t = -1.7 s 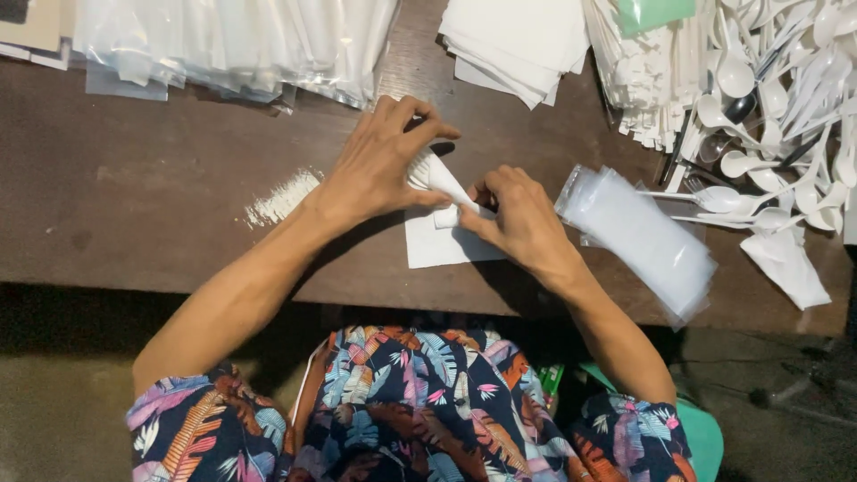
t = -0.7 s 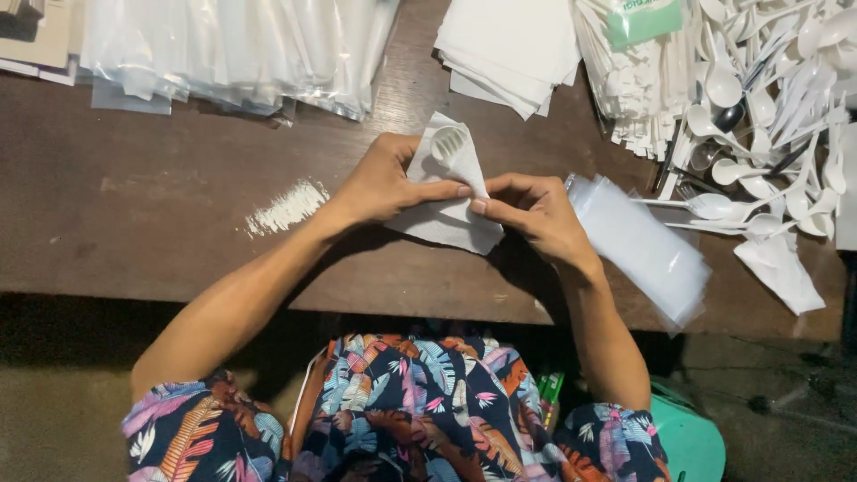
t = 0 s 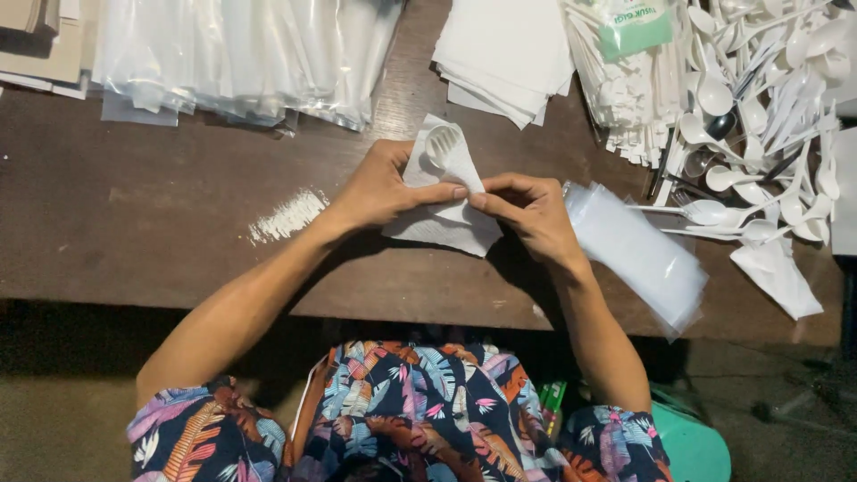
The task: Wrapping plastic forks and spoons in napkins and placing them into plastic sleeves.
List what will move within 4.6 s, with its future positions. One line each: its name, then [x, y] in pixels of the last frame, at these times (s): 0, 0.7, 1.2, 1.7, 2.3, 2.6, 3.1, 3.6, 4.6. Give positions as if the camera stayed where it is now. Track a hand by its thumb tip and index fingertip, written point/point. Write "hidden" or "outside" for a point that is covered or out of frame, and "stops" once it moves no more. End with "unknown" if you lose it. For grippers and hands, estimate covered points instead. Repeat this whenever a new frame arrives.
white paper napkin: [447, 208] [455, 193] [466, 207] [455, 177] [435, 142] [435, 143] [444, 132] [453, 154] [440, 178]
white plastic fork and spoon pair: [449, 157] [466, 143] [441, 157] [411, 146] [374, 125] [371, 125] [369, 132] [400, 143] [427, 157]
left hand: [463, 202]/[457, 182] [423, 137]/[444, 150] [456, 203]/[466, 167] [454, 171]/[443, 150] [416, 127]/[406, 137] [418, 137]/[408, 148] [436, 128]/[413, 134] [451, 167]/[430, 134] [456, 188]/[438, 161]
right hand: [470, 195]/[471, 186] [484, 186]/[485, 172] [475, 206]/[473, 190] [483, 169]/[472, 160] [514, 173]/[496, 174] [452, 203]/[497, 161] [517, 162]/[503, 173] [473, 170]/[472, 181] [454, 206]/[449, 181]

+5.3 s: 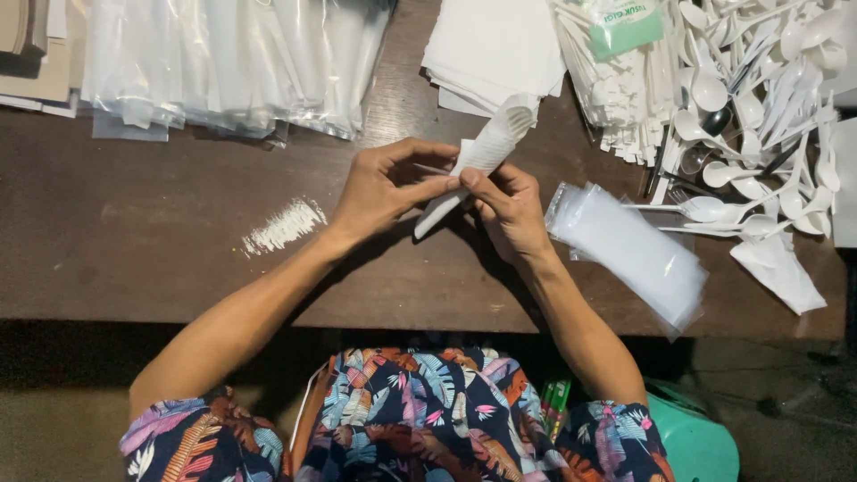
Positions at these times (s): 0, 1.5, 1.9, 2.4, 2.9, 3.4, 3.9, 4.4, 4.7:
white paper napkin: [471, 163] [441, 185] [441, 185] [441, 185] [441, 185] [438, 190] [448, 190] [622, 157] [629, 169]
clear plastic sleeve: [629, 254] [643, 253] [651, 242] [663, 217] [486, 142] [445, 96] [453, 114] [494, 123] [510, 127]
left hand: [457, 185]/[454, 147] [602, 233]/[603, 207] [611, 198]/[606, 184] [599, 217]/[607, 154] [503, 139]/[490, 123] [463, 96]/[477, 91] [468, 117]/[476, 100] [483, 143]/[494, 112] [493, 148]/[498, 117]
right hand: [465, 170]/[465, 167] [629, 249]/[641, 219] [652, 212]/[661, 204] [640, 183]/[638, 179] [520, 152]/[506, 121] [466, 184]/[469, 143] [475, 189]/[474, 181] [671, 193]/[680, 170] [709, 213]/[713, 184]

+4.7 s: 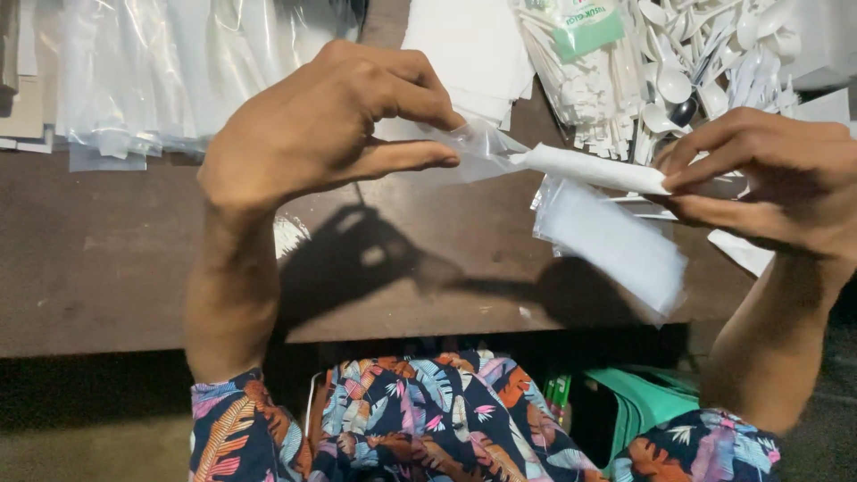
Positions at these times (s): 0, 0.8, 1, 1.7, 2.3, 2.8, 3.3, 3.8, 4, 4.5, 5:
white paper napkin: [596, 170] [558, 170] [532, 149] [494, 101] [465, 106] [460, 142] [500, 166] [479, 159] [473, 157] [471, 158] [479, 168]
clear plastic sleeve: [462, 149] [477, 160] [479, 151] [477, 109] [460, 106] [459, 140] [507, 164] [496, 146] [491, 145] [488, 146] [494, 156]
paper-wrapped toothpick: hidden hidden hidden hidden hidden hidden hidden hidden [639, 141] [670, 109] [665, 116]
left hand: [458, 162]/[462, 133] [497, 180]/[498, 125] [506, 166]/[524, 102] [508, 123]/[514, 25] [504, 115]/[511, 21] [516, 134]/[520, 38] [544, 174]/[547, 129] [524, 156]/[522, 115] [517, 153]/[518, 106] [518, 159]/[518, 106] [524, 177]/[530, 123]
right hand: [673, 208]/[674, 180] [601, 200]/[601, 143] [551, 175]/[550, 102] [553, 95]/[572, 61] [537, 99]/[526, 87] [558, 75]/[563, 80] [579, 123]/[588, 112] [619, 128]/[612, 130] [649, 123]/[646, 117] [706, 88]/[739, 88] [752, 104]/[791, 102]

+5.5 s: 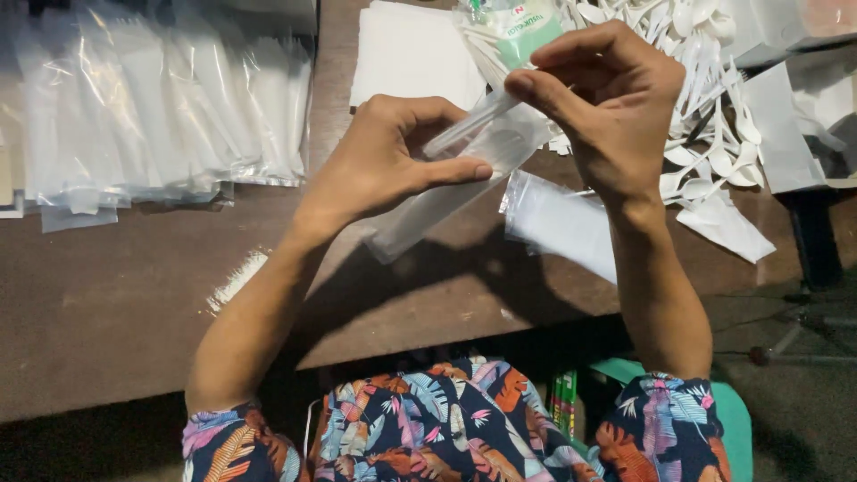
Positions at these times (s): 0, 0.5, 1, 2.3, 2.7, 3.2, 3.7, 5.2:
clear plastic sleeve: [458, 179] [451, 167] [449, 156] [106, 131] [22, 141] [24, 120] [98, 106] [98, 106]
paper-wrapped toothpick: [471, 122] [472, 104] hidden hidden hidden hidden hidden hidden
white paper napkin: [415, 56] [415, 56] [415, 56] [415, 56] [415, 56] [415, 56] [415, 56] [428, 217]
left hand: [489, 172]/[489, 139] [491, 149]/[486, 120] [492, 136]/[473, 108] [137, 49]/[122, 43] [50, 103]/[28, 92] [60, 89]/[13, 66] [320, 101]/[309, 82] [432, 259]/[433, 192]
right hand: [508, 80]/[535, 59] [552, 29]/outside [490, 106]/[503, 22] [375, 92]/[379, 48] [171, 187]/[127, 164] [110, 201]/[77, 150] [540, 81]/[539, 64] [480, 243]/[454, 246]

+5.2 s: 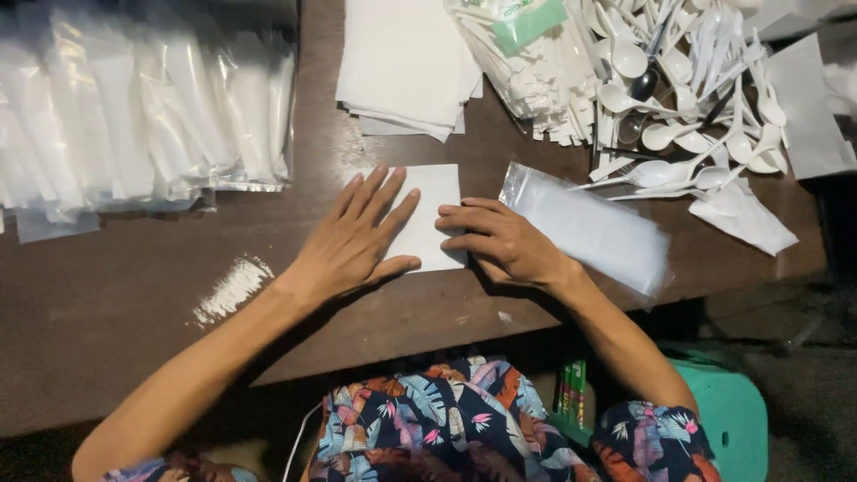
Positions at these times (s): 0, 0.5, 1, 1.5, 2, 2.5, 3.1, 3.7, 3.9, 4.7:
white plastic fork: hidden hidden hidden hidden hidden hidden [741, 90] [755, 73] [760, 53] [438, 88]
white plastic spoon: hidden hidden hidden hidden hidden hidden hidden [706, 14] outside [421, 86]
left hand: [420, 263]/[420, 191] [517, 208]/[525, 139] [626, 64]/[652, 45] [643, 98]/[651, 79] [623, 55]/[625, 39] [649, 45]/[634, 37] [660, 49]/[692, 15] [680, 38]/[669, 34] [697, 22]/[678, 12] [458, 121]/[443, 98]
right hand: [470, 245]/[443, 248] [700, 137]/[696, 95] [685, 137]/[662, 126] [677, 108]/[691, 99] [717, 96]/[728, 83] [695, 75]/[699, 63] [741, 81]/[746, 77] [746, 84]/[763, 67] [745, 79]/[757, 65] [468, 130]/[461, 112]

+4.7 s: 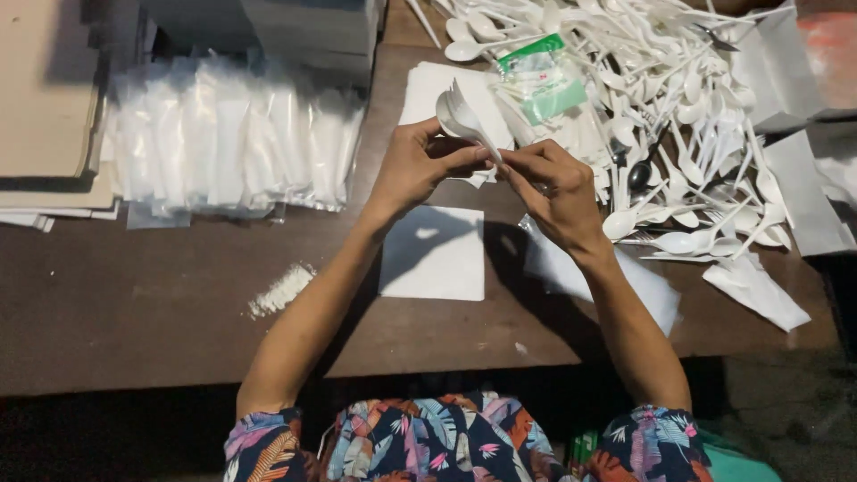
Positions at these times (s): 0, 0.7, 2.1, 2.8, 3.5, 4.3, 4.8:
white paper napkin: [434, 253] [434, 253] [434, 253] [415, 255] [428, 265] [436, 248] [442, 239]
white plastic fork: [479, 131] [426, 175] [433, 243] [397, 216] [417, 225] [439, 202] [431, 188]
white plastic spoon: [466, 129] [418, 170] [427, 239] [392, 215] [412, 222] [432, 197] [425, 185]
left hand: [493, 156]/[482, 140] [424, 176]/[418, 166] [397, 215]/[398, 209] [414, 222]/[385, 173] [437, 254]/[402, 165] [456, 225]/[447, 203] [446, 227]/[437, 206]
right hand: [500, 166]/[495, 152] [465, 210]/[452, 196] [471, 222]/[478, 203] [435, 274]/[424, 265] [439, 251]/[459, 249] [451, 231]/[467, 226] [456, 236]/[455, 225]

